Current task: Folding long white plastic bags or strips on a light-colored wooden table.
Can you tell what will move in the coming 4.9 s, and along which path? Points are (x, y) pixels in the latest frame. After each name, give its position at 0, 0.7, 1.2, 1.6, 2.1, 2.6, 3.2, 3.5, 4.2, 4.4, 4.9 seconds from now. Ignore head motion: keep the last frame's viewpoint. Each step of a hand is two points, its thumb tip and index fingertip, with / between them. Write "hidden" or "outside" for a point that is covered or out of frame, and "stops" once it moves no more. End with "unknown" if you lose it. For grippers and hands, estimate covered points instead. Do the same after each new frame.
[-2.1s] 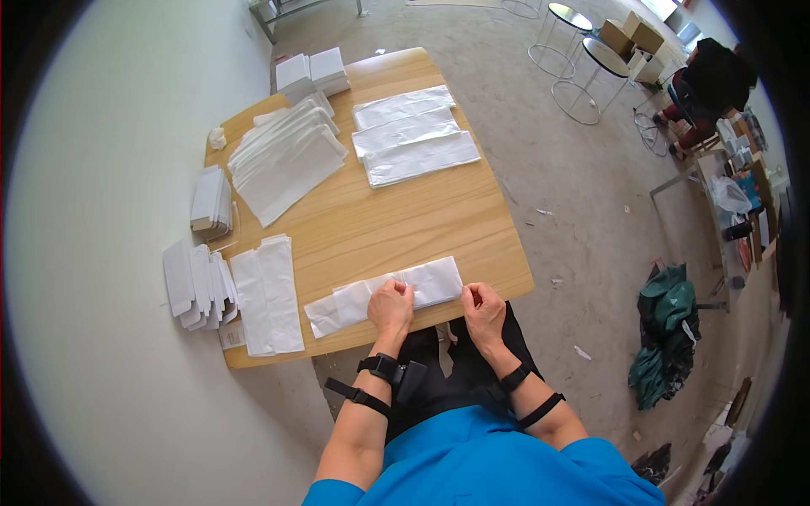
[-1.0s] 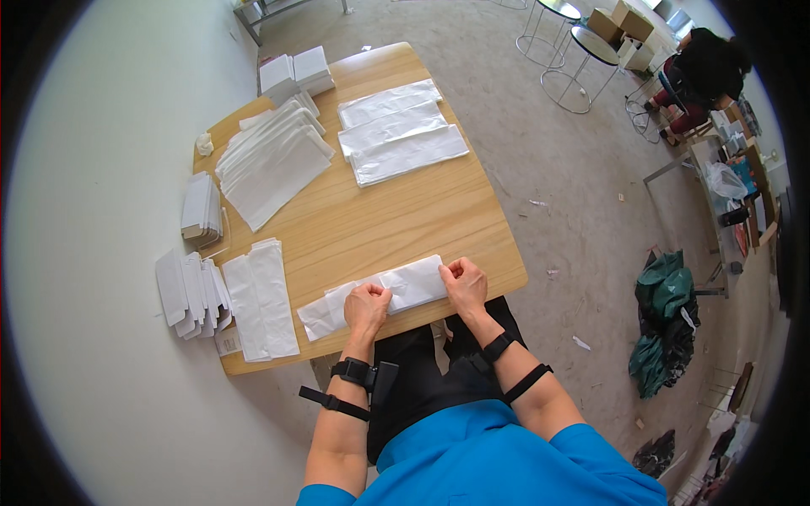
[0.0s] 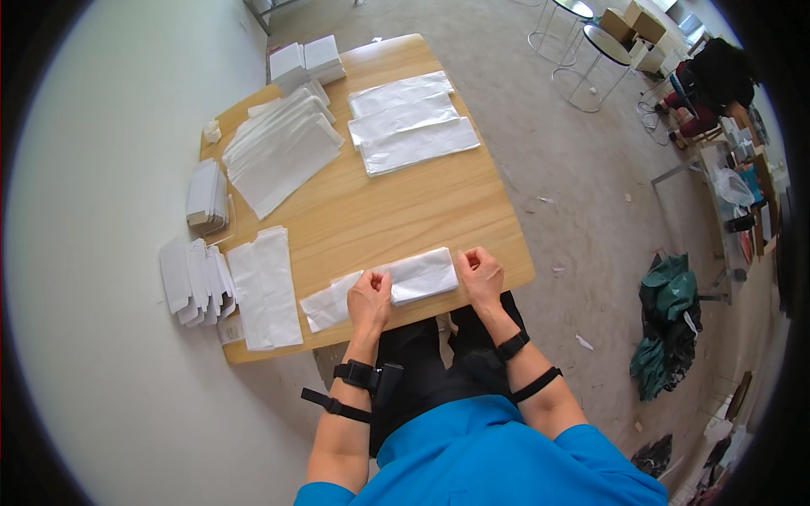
small folded bundle of white plastic bags: (405, 280) (407, 279) (397, 281) (408, 277) (428, 270) (437, 267) (432, 269) (428, 272) (431, 269) stops
left hand: (389, 276)/(385, 285) (387, 276)/(381, 271) (327, 309)/(325, 316) (395, 310)/(375, 287) (401, 308)/(379, 275) (402, 310)/(383, 277) (410, 318)/(396, 281) (408, 318)/(392, 281) (387, 304)/(382, 292) (387, 301)/(381, 294) (380, 291)/(377, 290)
right hand: (458, 253)/(464, 262) (457, 247)/(455, 247) (443, 317)/(444, 311) (445, 256)/(440, 259) (491, 239)/(485, 240) (496, 243)/(495, 245) (500, 243)/(509, 253) (484, 249)/(495, 243) (407, 272)/(400, 271) (408, 270)/(401, 270) (414, 261)/(407, 269)

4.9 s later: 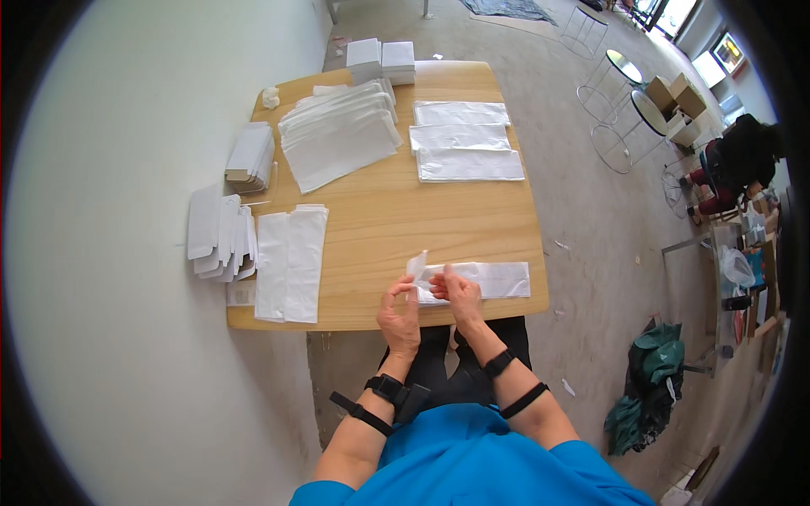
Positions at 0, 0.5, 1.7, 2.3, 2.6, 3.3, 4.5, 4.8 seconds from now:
small folded bundle of white plastic bags: (466, 281) (462, 281) (468, 282) (465, 282) (464, 282) (473, 277) (456, 277) (444, 281)
left hand: (411, 288)/(408, 287) (433, 295)/(433, 285) (432, 275)/(436, 267) (424, 306)/(425, 251) (426, 313)/(428, 257) (461, 279)/(460, 269) (437, 275)/(424, 264) (425, 281)/(404, 261)
right hand: (445, 269)/(434, 276) (464, 275)/(471, 278) (461, 271)/(455, 268) (457, 305)/(447, 256) (460, 305)/(446, 258) (520, 278)/(530, 280) (445, 288)/(453, 268) (478, 284)/(481, 283)

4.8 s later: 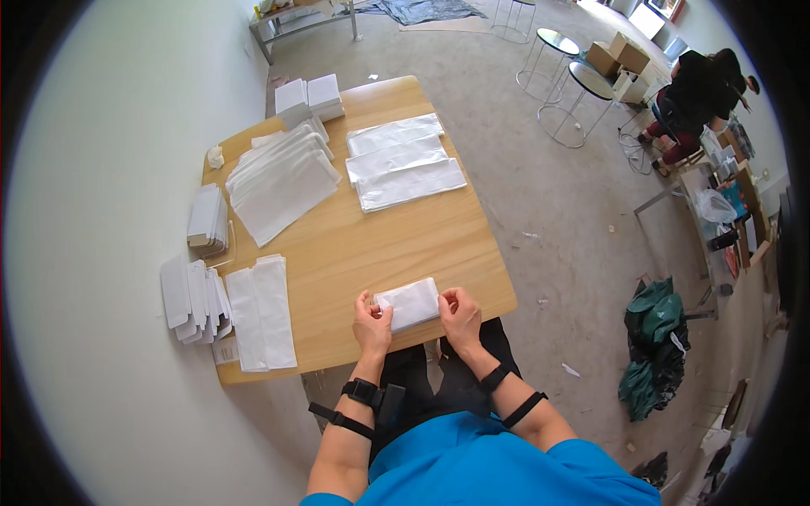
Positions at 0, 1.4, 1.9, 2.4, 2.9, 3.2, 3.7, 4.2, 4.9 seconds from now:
left hand: (390, 307)/(367, 292) (384, 311)/(371, 310) (395, 310)/(379, 313) (401, 304)/(391, 309) (397, 306)/(395, 304) (398, 309)/(399, 300) (388, 305)/(388, 297) (391, 303)/(390, 290) (390, 304)/(395, 305)
right hand: (439, 299)/(444, 297) (433, 293)/(443, 287) (433, 295)/(443, 290) (432, 297)/(441, 291) (427, 298)/(442, 271) (425, 304)/(423, 284) (427, 304)/(423, 294) (422, 296)/(413, 284) (429, 299)/(422, 297)

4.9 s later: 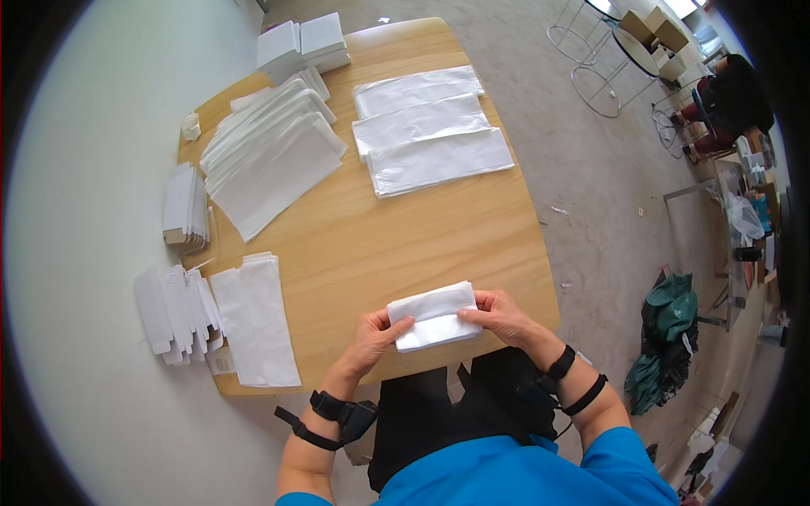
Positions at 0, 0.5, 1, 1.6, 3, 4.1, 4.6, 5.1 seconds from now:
small folded bundle of white plastic bags: (434, 316) (429, 359) (431, 427) (438, 430) (316, 225) stops
stack of long white plastic bags: (440, 162) (440, 162) (440, 162) (440, 162) (440, 162) (437, 165) (458, 316) (457, 326)
left hand: (411, 318)/(417, 316) (406, 363)/(416, 362) (418, 433)/(423, 418) (411, 438)/(419, 432) (295, 233)/(274, 224) (398, 176)/(376, 178) (407, 337)/(409, 328) (397, 334)/(411, 329)
right hand: (460, 313)/(450, 307) (462, 348)/(452, 349) (465, 421)/(452, 410) (473, 412)/(463, 413) (375, 198)/(385, 188) (486, 161)/(496, 157) (508, 303)/(514, 282) (507, 295)/(510, 295)

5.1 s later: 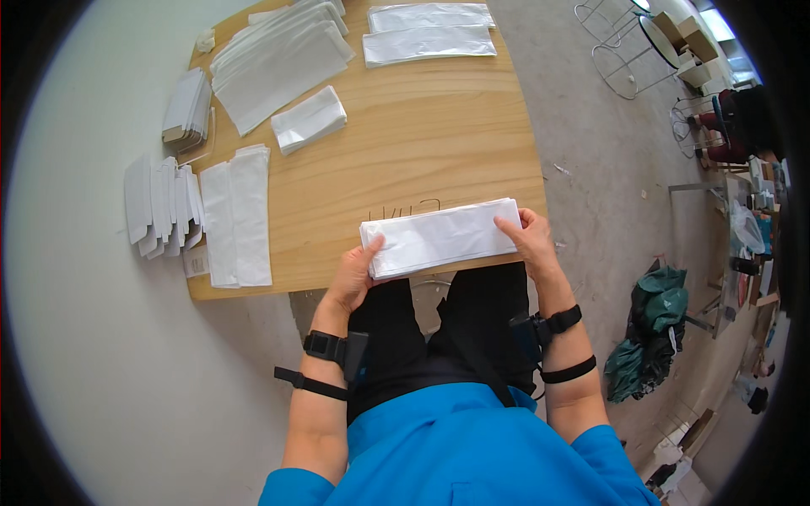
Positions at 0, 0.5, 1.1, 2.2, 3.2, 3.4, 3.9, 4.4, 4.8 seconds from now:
stack of long white plastic bags: (442, 238) (440, 151) (440, 143) stops
single long white plastic bag: hidden hidden hidden (436, 142) (410, 240) (402, 239) (407, 240) (424, 233) (423, 231)
left hand: (378, 237)/(393, 239) (388, 155)/(382, 160) (342, 176)/(346, 175) (396, 145)/(378, 156) (442, 253)/(432, 244) (456, 232)/(450, 229) (431, 225)/(434, 231) (454, 235)/(454, 232) (374, 281)/(346, 256)
right hand: (498, 215)/(501, 220) (500, 142)/(506, 138) (403, 153)/(410, 150) (426, 218)/(409, 232) (471, 231)/(473, 236) (460, 234)/(463, 231) (474, 230)/(475, 226) (473, 220)/(474, 208) (467, 225)/(480, 210)

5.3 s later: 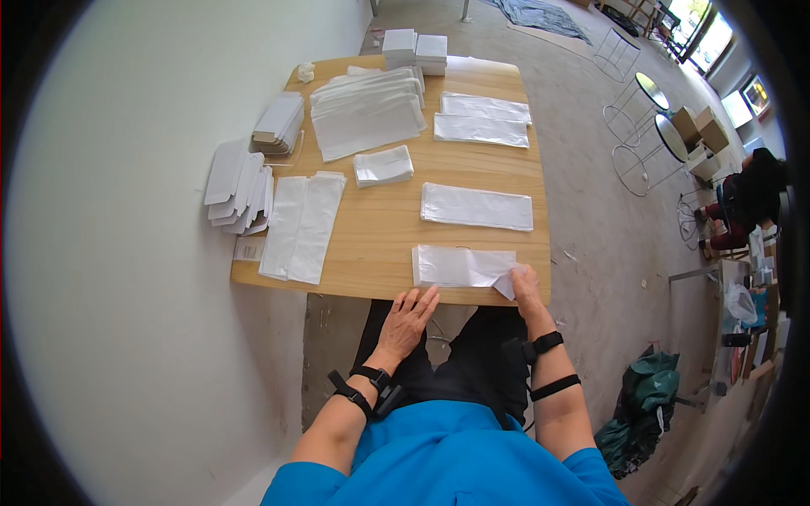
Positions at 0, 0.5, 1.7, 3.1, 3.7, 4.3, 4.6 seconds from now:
single long white plastic bag: (466, 267) (466, 269) (461, 272) (459, 273) (483, 270) (490, 273) (489, 274)
left hand: (421, 316)/(436, 296) (411, 310)/(410, 279) (434, 320)/(429, 272) (395, 283)/(369, 257) (433, 284)/(425, 285) (459, 291)/(470, 272) (456, 292)/(472, 273)
right hand: (512, 272)/(511, 271) (520, 269)/(512, 268) (443, 305)/(451, 270) (431, 303)/(439, 281) (453, 284)/(452, 284) (475, 277)/(486, 279) (476, 277)/(488, 280)

